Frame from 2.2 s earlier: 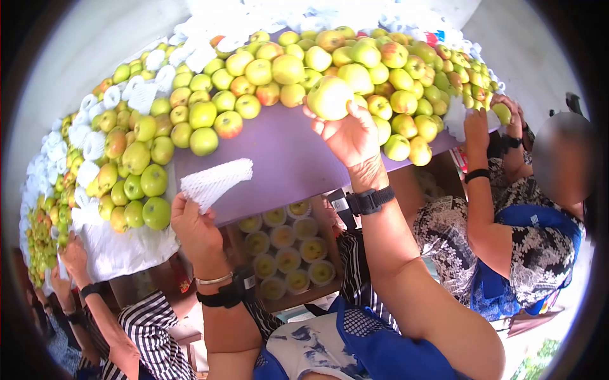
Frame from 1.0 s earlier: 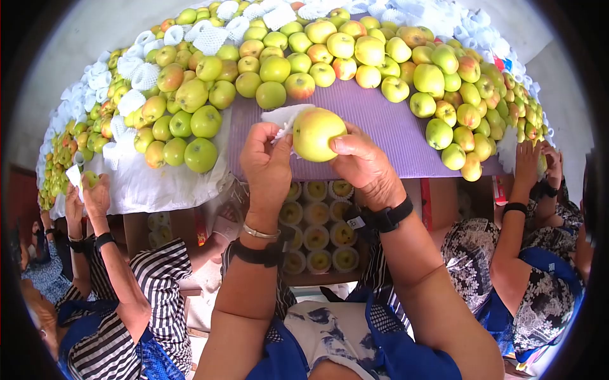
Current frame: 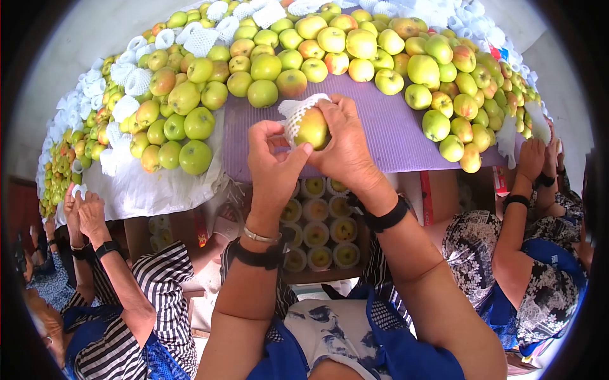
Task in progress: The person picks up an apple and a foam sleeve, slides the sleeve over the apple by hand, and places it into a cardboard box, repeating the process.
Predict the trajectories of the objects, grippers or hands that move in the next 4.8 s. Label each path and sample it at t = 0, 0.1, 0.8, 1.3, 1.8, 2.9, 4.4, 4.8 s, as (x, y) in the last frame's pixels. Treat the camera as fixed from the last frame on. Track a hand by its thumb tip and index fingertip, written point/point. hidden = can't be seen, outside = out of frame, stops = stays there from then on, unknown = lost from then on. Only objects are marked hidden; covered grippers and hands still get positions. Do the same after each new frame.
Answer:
yellow-red apple: (310, 128) (304, 131) (296, 134) (311, 129) (309, 136) (296, 137) (309, 137) (316, 137)
white foam net sleeve: (297, 114) (293, 117) (313, 132) (298, 122) (296, 131) (302, 132) (310, 134) (316, 134)
left hand: (304, 145)/(287, 127) (306, 143)/(285, 124) (296, 135)/(285, 122) (291, 139)/(280, 124) (284, 140)/(283, 135) (288, 137)/(281, 120) (300, 140)/(295, 118) (303, 142)/(296, 119)
right hand: (304, 145)/(319, 101) (303, 148)/(315, 105) (330, 122)/(329, 99) (307, 151)/(311, 104) (306, 154)/(309, 112) (319, 125)/(314, 113) (330, 113)/(327, 111) (327, 118)/(324, 107)

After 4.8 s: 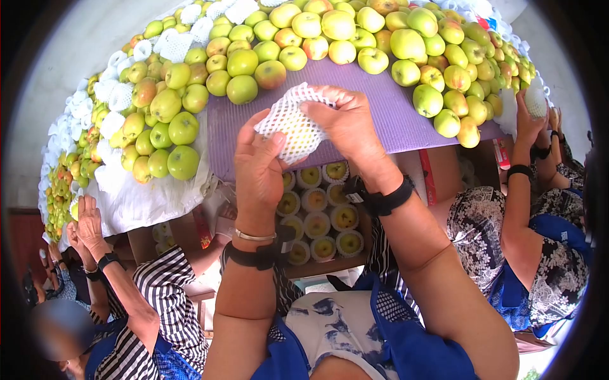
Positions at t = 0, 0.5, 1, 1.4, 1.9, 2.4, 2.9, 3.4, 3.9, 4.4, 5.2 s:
yellow-red apple: (293, 127) (267, 127) (263, 112) (258, 112) (291, 122) (310, 144) (281, 117) (260, 113) (260, 114) (266, 115) (255, 109)
white foam net sleeve: (293, 123) (263, 123) (256, 121) (254, 120) (283, 130) (307, 142) (283, 126) (261, 125) (258, 126) (264, 124) (257, 122)
left hand: (279, 134)/(271, 111) (252, 132)/(252, 115) (235, 135)/(252, 110) (233, 128)/(253, 106) (264, 131)/(271, 104) (273, 147)/(287, 116) (252, 131)/(265, 102) (229, 128)/(250, 101) (235, 132)/(248, 103) (234, 129)/(254, 101) (221, 131)/(244, 95)
right hand: (302, 106)/(298, 94) (273, 144)/(265, 133) (266, 155)/(262, 143) (265, 157)/(263, 151) (302, 106)/(297, 86) (318, 92)/(307, 99) (312, 96)/(305, 92) (297, 119)/(297, 99) (287, 137)/(284, 123) (288, 131)/(280, 111) (296, 128)/(282, 125)

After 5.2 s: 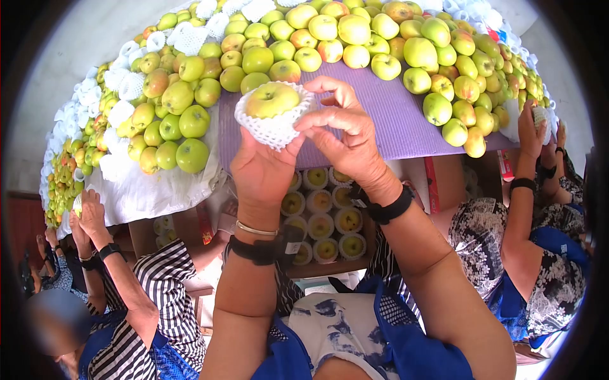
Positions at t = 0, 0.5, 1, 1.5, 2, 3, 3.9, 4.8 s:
yellow-red apple: (273, 107) (272, 102) (295, 102) (315, 125) (364, 156) (297, 253) (298, 254) (296, 259)
white foam net sleeve: (274, 121) (274, 116) (293, 114) (306, 127) (359, 160) (295, 255) (297, 256) (296, 261)
left hand: (238, 127)/(262, 93) (242, 116)/(266, 90) (258, 110)/(280, 87) (276, 111)/(302, 109) (189, 125)/(227, 119) (140, 173)/(165, 172) (160, 158)/(189, 162) (190, 168)/(195, 167)
right hand: (312, 130)/(300, 126) (323, 104)/(322, 101) (322, 114)/(327, 58) (309, 150)/(291, 103) (377, 182)/(360, 125) (297, 264)/(294, 240) (302, 264)/(294, 237) (278, 211)/(279, 195)

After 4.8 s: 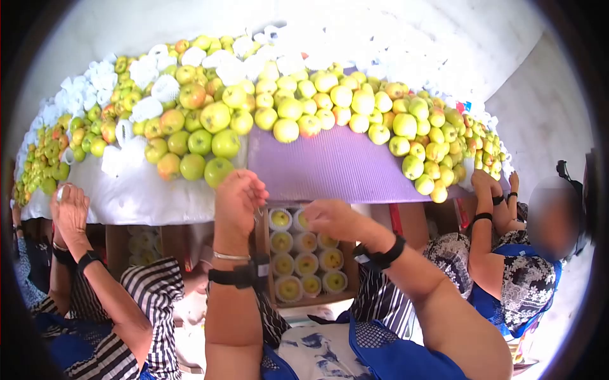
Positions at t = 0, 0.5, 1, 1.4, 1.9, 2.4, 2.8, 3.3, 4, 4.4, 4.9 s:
white foam net sleeve: (253, 66) (253, 66) (242, 72) (233, 76) (243, 69) (262, 100) (298, 120) (421, 243) (386, 212) (323, 171) (314, 162)
white foam net sleeve: (231, 71) (231, 71) (231, 71) (235, 83) (241, 87) (258, 132) stops
left hand: (246, 175)/(251, 175) (270, 178)/(275, 179) (271, 171)/(276, 172) (272, 177)/(277, 179) (253, 170)/(258, 171) (244, 164)/(253, 164) (255, 159)/(264, 158) (275, 159)/(284, 160) (343, 186)/(354, 186) (325, 173)/(320, 169) (302, 154)/(303, 160)
right hand: (308, 226)/(306, 216) (305, 75)/(312, 67) (229, 62)/(251, 40) (240, 72)/(239, 70) (240, 70)/(237, 68) (261, 93)/(258, 91) (301, 116)/(287, 117) (429, 239)/(413, 237) (394, 208)/(384, 206) (330, 160)/(322, 166) (328, 172)/(332, 151)

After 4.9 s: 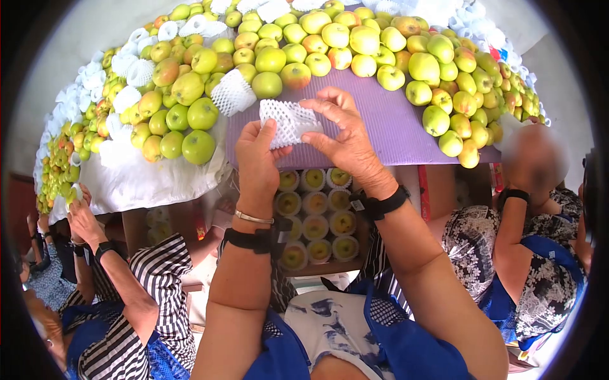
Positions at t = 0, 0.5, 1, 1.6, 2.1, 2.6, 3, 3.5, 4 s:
white foam net sleeve: (288, 123) (313, 130) (328, 124) (292, 142) (279, 137) (268, 160) (287, 184) (282, 189) (289, 147)
left hand: (268, 118)/(274, 123) (305, 134)/(300, 126) (298, 123)/(306, 138) (286, 128)/(292, 115) (271, 123)/(282, 108) (225, 128)/(249, 128) (204, 175)/(248, 203) (173, 171)/(222, 208) (275, 152)/(261, 123)
right hand: (305, 136)/(306, 108) (328, 126)/(334, 124) (350, 116)/(355, 113) (326, 142)/(326, 109) (290, 174)/(283, 167) (276, 177)/(282, 171) (274, 184)/(287, 177) (273, 191)/(282, 184) (306, 162)/(308, 148)

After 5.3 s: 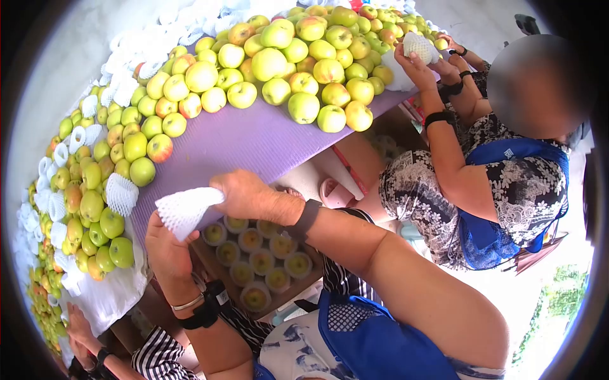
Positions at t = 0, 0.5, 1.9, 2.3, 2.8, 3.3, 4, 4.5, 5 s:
white foam net sleeve: (187, 209) (165, 207) (166, 202) (156, 202) (145, 204) (155, 196) (168, 178) (155, 181) (161, 184)
green apple: (304, 107) (302, 103) (256, 120) (199, 165) (182, 218) (192, 191) (198, 165) (174, 183) (180, 191)
left hand: (170, 217)/(171, 202) (147, 224)/(148, 210) (148, 216)/(150, 213) (147, 211)/(145, 212) (153, 208)/(147, 215) (154, 202)/(152, 201) (169, 199)/(173, 199) (144, 201)/(157, 177) (146, 202)/(159, 183)
right hand: (213, 203)/(219, 194) (279, 115)/(303, 88) (242, 137)/(252, 105) (199, 178)/(180, 171) (177, 231)/(150, 215) (183, 210)/(173, 188) (188, 192)/(190, 152) (178, 181)/(178, 150) (180, 194)/(171, 164)

